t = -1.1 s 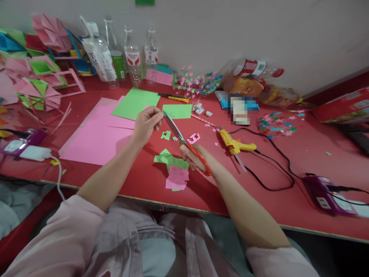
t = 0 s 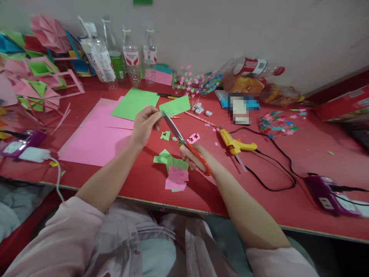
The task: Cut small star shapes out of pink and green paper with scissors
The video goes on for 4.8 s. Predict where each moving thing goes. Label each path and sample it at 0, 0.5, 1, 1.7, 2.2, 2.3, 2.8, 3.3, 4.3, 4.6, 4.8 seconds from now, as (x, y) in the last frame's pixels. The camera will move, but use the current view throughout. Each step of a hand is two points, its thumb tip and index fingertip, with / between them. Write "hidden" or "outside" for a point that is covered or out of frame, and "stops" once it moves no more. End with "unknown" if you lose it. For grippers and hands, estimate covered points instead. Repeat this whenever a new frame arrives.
green paper strip: (176, 106) (175, 106) (175, 108) (171, 100) (168, 100) (168, 100) (168, 100) (169, 101) (171, 102) (177, 107) (176, 110)

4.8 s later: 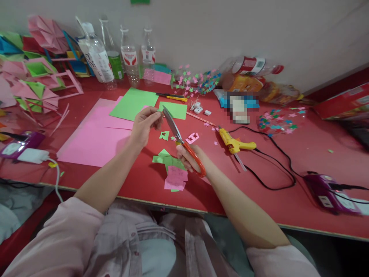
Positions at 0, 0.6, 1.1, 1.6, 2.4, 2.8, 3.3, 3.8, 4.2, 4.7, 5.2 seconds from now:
green paper strip: (175, 110) (173, 120) (172, 121) (171, 120) (169, 118) (169, 119) (169, 118) (171, 121) (177, 119) (178, 116) (177, 115)

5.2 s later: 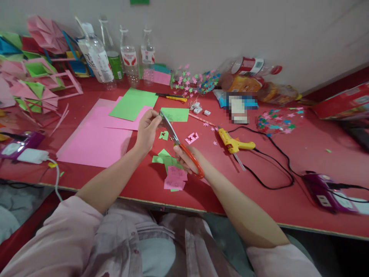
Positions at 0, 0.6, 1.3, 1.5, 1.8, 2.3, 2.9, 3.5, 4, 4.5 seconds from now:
red-handled scissors: (180, 145) (180, 145) (189, 137) (201, 131) (213, 126) (217, 126) (220, 126) (221, 127) (214, 127) (193, 134)
green paper strip: (176, 115) (175, 117) (167, 117) (180, 132) (190, 129) (195, 126) (196, 125) (198, 126) (191, 128) (178, 135)
small green cutout scrap: (164, 135) (164, 135) (164, 135) (164, 135) (164, 135) (166, 133) (172, 130) (192, 135) stops
pile of pink and green paper scraps: (173, 170) (173, 170) (173, 170) (173, 170) (173, 170) (173, 170) (173, 170) (175, 175) (162, 164) (162, 162)
left hand: (161, 116)/(157, 120) (159, 116)/(156, 120) (157, 117)/(156, 119) (172, 128)/(169, 131) (173, 135)/(172, 137) (167, 136)/(167, 132) (170, 126)/(169, 128) (184, 170)/(188, 153) (171, 156)/(173, 155) (178, 137)/(174, 137)
right hand: (171, 143)/(179, 158) (169, 144)/(179, 159) (178, 137)/(184, 150) (185, 133)/(193, 142) (195, 131)/(200, 138) (199, 126)/(206, 136) (203, 128)/(207, 139) (204, 128)/(208, 139) (198, 128)/(204, 139) (180, 138)/(186, 143)

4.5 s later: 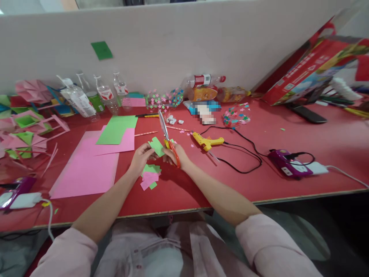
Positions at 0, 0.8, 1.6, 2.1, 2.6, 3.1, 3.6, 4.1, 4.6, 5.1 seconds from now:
red-handled scissors: (169, 142) (170, 143) (167, 149) (163, 156) stops
green paper strip: (157, 146) (158, 153) (135, 136) (135, 136) (135, 137) (136, 137) stops
left hand: (157, 149)/(155, 149) (157, 155)/(155, 154) (138, 138)/(135, 140) (137, 138)/(136, 141) (137, 137)/(136, 141) (138, 137)/(137, 142) (138, 138)/(136, 142) (138, 138)/(137, 142) (135, 135)/(135, 141) (135, 135)/(134, 142)
right hand: (159, 148)/(166, 152) (160, 150)/(167, 153) (157, 155)/(170, 158) (154, 162)/(168, 165) stops

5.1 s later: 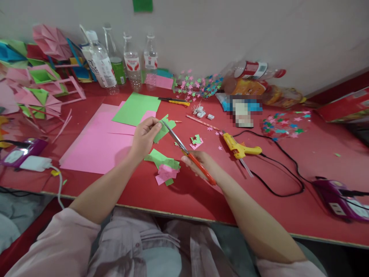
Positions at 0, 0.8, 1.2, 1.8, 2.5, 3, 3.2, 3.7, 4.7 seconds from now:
green paper strip: (164, 129) (165, 130) (165, 129) (166, 130) (166, 130) (166, 130) (165, 130) (167, 124) (156, 121)
left hand: (162, 122)/(159, 130) (164, 124)/(160, 132) (164, 124)/(160, 132) (166, 124)/(161, 134) (166, 125)/(161, 135) (166, 124)/(160, 135) (166, 123)/(161, 133) (169, 127)/(167, 132) (163, 123)/(159, 126)
right hand: (177, 156)/(190, 164) (179, 155)/(186, 168) (177, 156)/(184, 169) (174, 155)/(185, 167) (172, 155)/(184, 167) (173, 154)/(186, 166) (174, 154)/(187, 164) (176, 149)/(187, 161) (174, 152)/(186, 164)

